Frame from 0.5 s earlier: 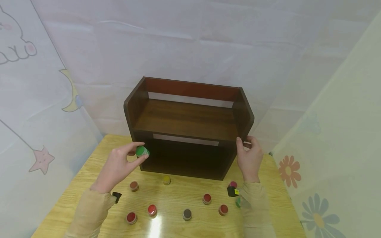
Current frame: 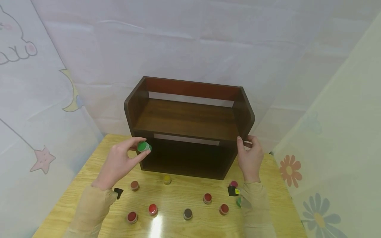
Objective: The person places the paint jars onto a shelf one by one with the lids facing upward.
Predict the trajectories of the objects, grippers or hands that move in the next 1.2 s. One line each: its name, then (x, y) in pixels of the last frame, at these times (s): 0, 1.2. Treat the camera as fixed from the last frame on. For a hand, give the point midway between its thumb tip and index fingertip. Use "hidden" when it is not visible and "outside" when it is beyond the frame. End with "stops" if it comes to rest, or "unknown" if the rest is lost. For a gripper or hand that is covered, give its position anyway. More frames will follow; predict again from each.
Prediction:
green-lidded paint jar: (144, 147) (144, 135)
left hand: (150, 148) (149, 136)

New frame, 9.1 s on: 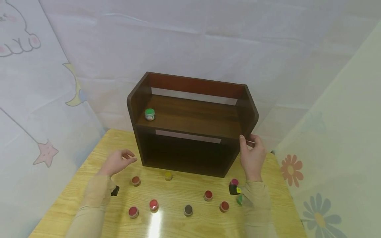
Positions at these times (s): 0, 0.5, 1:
left hand: (138, 159) (138, 170) (141, 177)

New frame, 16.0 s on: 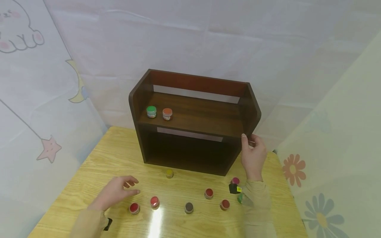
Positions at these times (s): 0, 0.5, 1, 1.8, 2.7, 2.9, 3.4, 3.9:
dark red-lidded paint jar: (135, 208) (135, 208) (135, 207) (136, 206) (135, 193) (136, 192) (139, 190) (144, 183)
left hand: (142, 189) (142, 200) (142, 211) (141, 212) (145, 197) (146, 196) (148, 193) (152, 185)

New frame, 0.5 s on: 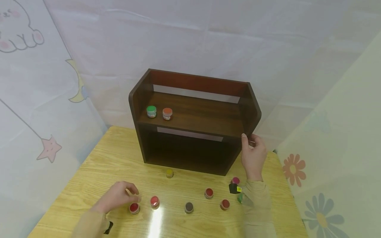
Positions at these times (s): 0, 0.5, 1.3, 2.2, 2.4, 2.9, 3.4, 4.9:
dark red-lidded paint jar: (135, 208) (135, 207) (136, 205) (135, 193) (136, 192) (139, 190) (144, 182) (151, 166)
left hand: (142, 200) (142, 210) (141, 212) (145, 197) (146, 196) (148, 193) (152, 185) (161, 169)

